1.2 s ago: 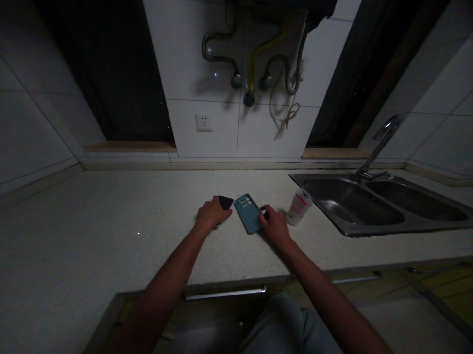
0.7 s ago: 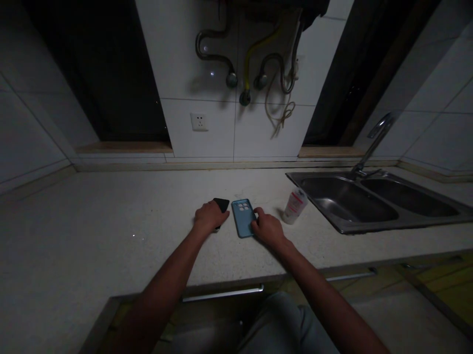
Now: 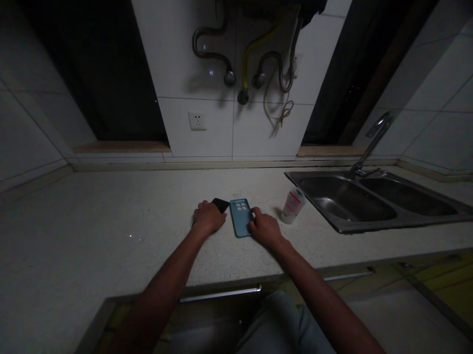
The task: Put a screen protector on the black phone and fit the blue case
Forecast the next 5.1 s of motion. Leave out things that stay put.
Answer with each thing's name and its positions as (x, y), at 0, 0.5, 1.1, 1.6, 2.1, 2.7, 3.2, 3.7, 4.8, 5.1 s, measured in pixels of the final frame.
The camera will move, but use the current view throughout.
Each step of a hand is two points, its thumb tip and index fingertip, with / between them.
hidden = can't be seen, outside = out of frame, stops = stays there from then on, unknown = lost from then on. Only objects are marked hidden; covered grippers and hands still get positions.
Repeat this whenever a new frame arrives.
black-screened smartphone: (219, 206) (216, 210) (214, 221) (210, 217) stops
white and pink squeeze tube: (293, 206) (293, 206) (293, 206) (293, 206) (275, 201) (263, 205) (279, 202) hidden (290, 200) (292, 201)
small white wipe: hidden hidden (263, 219) (262, 226) (262, 226) (262, 226) (262, 226) (271, 222) (253, 216) (251, 218)
left hand: (225, 213)/(212, 208) (228, 216)/(211, 208) (228, 206)/(216, 194) (246, 228)/(249, 224) (257, 210)/(255, 202) (255, 213)/(257, 214) (257, 212)/(258, 202) (272, 230)/(270, 231) (252, 201)/(248, 208) (248, 199)/(246, 203)
right hand: (252, 221)/(252, 213) (252, 222)/(252, 213) (273, 211)/(270, 207) (293, 202)/(309, 196) (276, 198)/(277, 197) (267, 200)/(268, 204) (287, 193)/(283, 193) unknown

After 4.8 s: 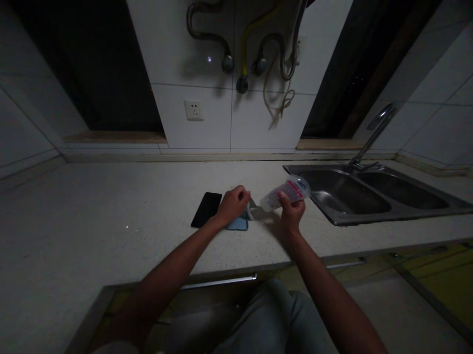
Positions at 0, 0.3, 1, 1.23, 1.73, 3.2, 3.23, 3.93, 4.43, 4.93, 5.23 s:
white and pink squeeze tube: (287, 193) (289, 193) (273, 201) (274, 201) (273, 202) (270, 198) (270, 198) (280, 196) (286, 200) stops
small white wipe: (249, 207) (247, 210) (255, 221) (257, 222) (254, 219) hidden hidden (247, 215) (246, 206) (248, 217) (247, 219)
left hand: (249, 193)/(245, 200) (245, 192)/(243, 195) (252, 203)/(258, 207) (255, 210)/(260, 210) (254, 211)/(258, 207) unknown
right hand: (279, 192)/(285, 189) (284, 191)/(289, 186) (266, 200)/(270, 197) (265, 200)/(269, 198) (264, 202)/(269, 200) (262, 199)/(264, 196) (261, 200)/(264, 196) (273, 197)/(281, 192) (287, 200)/(297, 194) (250, 205)/(252, 197) (250, 207)/(247, 206)

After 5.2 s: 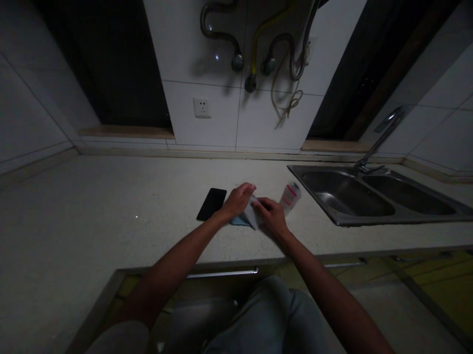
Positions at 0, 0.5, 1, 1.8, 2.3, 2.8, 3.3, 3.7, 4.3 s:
blue phone case: (239, 218) (239, 218) (244, 208) (254, 214) (259, 220) (249, 203) (250, 207) (253, 215) (251, 204)
small white wipe: (253, 212) (262, 212) (260, 212) (261, 208) (260, 192) (245, 212) (257, 210) (256, 191) (245, 218)
left hand: (253, 185)/(256, 192) (247, 199)/(244, 195) (236, 201)/(237, 196) (256, 192)/(260, 200) (258, 192)/(265, 196) (240, 186)/(257, 194) (244, 185)/(257, 195) (253, 188)/(262, 195) (244, 187)/(259, 195)
right hand: (254, 203)/(251, 202) (265, 196)/(268, 207) (264, 196)/(267, 208) (261, 198)/(262, 206) (259, 201)/(253, 199) (248, 224)/(239, 226) (259, 220)/(251, 214) (258, 196)/(252, 195) (251, 227)/(242, 224)

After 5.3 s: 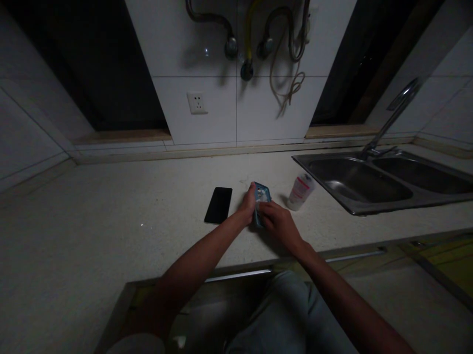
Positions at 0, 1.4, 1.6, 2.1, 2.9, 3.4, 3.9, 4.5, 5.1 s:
blue phone case: (262, 201) (256, 196) (261, 207) (260, 215) (263, 209) (261, 218) (258, 203) stops
small white wipe: (259, 206) (277, 221) (280, 198) hidden hidden hidden (262, 209) (253, 211) (266, 209)
left hand: (252, 184)/(267, 192) (252, 191)/(258, 177) (259, 191)/(267, 188) (250, 184)/(265, 188) (255, 183)/(268, 188) (248, 182)/(267, 185) (245, 184)/(264, 186) stops
right hand: (263, 215)/(253, 215) (285, 210)/(287, 215) (289, 194)/(287, 196) (258, 203)/(246, 196) (269, 198)/(263, 190) (259, 196)/(248, 189) (273, 234)/(254, 220) (259, 233)/(242, 224) (277, 226)/(260, 217)

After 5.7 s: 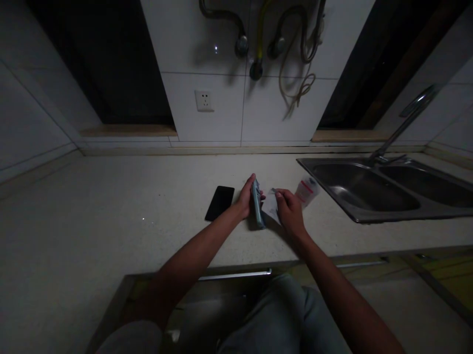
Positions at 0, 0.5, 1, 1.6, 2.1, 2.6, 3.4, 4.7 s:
black-screened smartphone: (220, 204) (220, 204) (220, 204) (225, 216) (229, 209) (246, 199) (255, 202) (257, 194)
blue phone case: (257, 204) (265, 208) (267, 216) (270, 220) stops
small white wipe: (271, 206) (273, 201) (269, 203) hidden hidden (266, 209) (272, 214) (258, 204)
left hand: (253, 177)/(260, 186) (261, 185)/(258, 182) (258, 196)/(258, 188) (239, 190)/(229, 180) (243, 192)/(232, 187) (251, 180)/(253, 187) (246, 179)/(267, 189) (243, 179)/(267, 187)
right hand: (278, 193)/(273, 193) (267, 200)/(266, 202) (270, 202)/(267, 202) (267, 207)/(264, 207) (267, 206)/(264, 207) (261, 216)/(260, 199) (271, 204)/(273, 191) (254, 219)/(243, 211)

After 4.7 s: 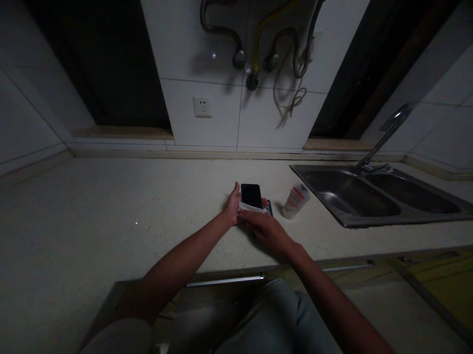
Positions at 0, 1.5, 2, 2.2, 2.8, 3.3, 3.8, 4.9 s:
black-screened smartphone: (251, 199) (258, 214) (252, 197) (251, 200) (252, 208) (247, 205) (241, 204) (243, 200)
small white wipe: (251, 208) (259, 193) (241, 199) (242, 216) (259, 205) (251, 177) hidden (234, 194)
left hand: (237, 184)/(261, 192) (250, 189)/(266, 196) (236, 183)/(262, 187) (238, 184)/(258, 186) (244, 188)/(261, 192) (247, 188)/(255, 196) (240, 180)/(253, 191) (233, 181)/(260, 187)
right hand: (248, 224)/(237, 215) (268, 204)/(258, 193) (247, 215)/(233, 207) (254, 229)/(237, 224) (265, 210)/(258, 206) (256, 177)/(252, 178) (250, 184)/(246, 186) (231, 212)/(229, 199)

